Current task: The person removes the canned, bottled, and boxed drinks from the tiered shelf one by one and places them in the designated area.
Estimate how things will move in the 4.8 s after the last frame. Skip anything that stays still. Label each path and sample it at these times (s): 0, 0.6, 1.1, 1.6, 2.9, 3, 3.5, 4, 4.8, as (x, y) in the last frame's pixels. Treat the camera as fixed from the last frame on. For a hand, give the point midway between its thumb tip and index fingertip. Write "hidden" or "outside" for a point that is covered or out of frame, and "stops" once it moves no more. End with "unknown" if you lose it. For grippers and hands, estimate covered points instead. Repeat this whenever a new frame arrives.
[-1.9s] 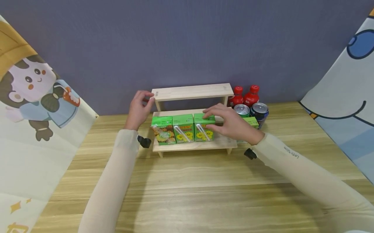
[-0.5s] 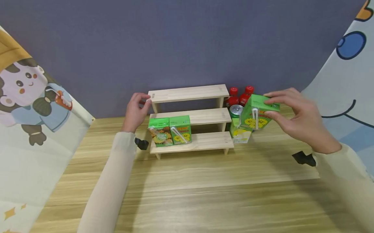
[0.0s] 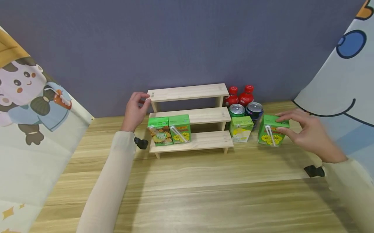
green juice box with yellow flowers: (273, 130) (264, 129) (261, 128) (260, 128) (262, 123) stops
green juice box with yellow flowers: (180, 129) (180, 129) (180, 129) (180, 129) (180, 129) (180, 129) (180, 129) (180, 129) (195, 129)
right hand: (280, 127) (271, 127) (268, 125) (268, 124) (230, 122) (221, 124) (186, 127) (184, 127) (200, 126)

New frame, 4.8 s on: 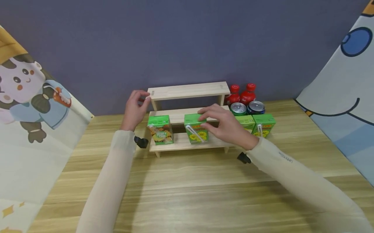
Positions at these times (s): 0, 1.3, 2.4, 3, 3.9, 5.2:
green juice box with yellow flowers: (196, 128) (249, 146) (245, 139) stops
right hand: (201, 125) (260, 147) (255, 141) (254, 140) (241, 137) (157, 128)

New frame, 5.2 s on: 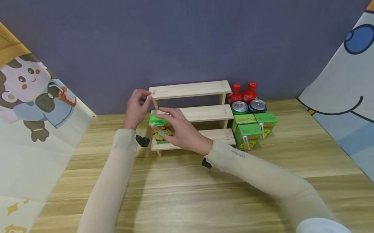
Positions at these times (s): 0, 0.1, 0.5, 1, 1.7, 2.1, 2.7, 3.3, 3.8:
green and orange juice box: (161, 129) (161, 129) (161, 129) (163, 130) (194, 108) (235, 105) (285, 124) (277, 141) (271, 139)
right hand: (159, 127) (157, 127) (159, 126) (162, 126) (195, 102) (236, 99) (290, 117) (285, 139) (283, 140)

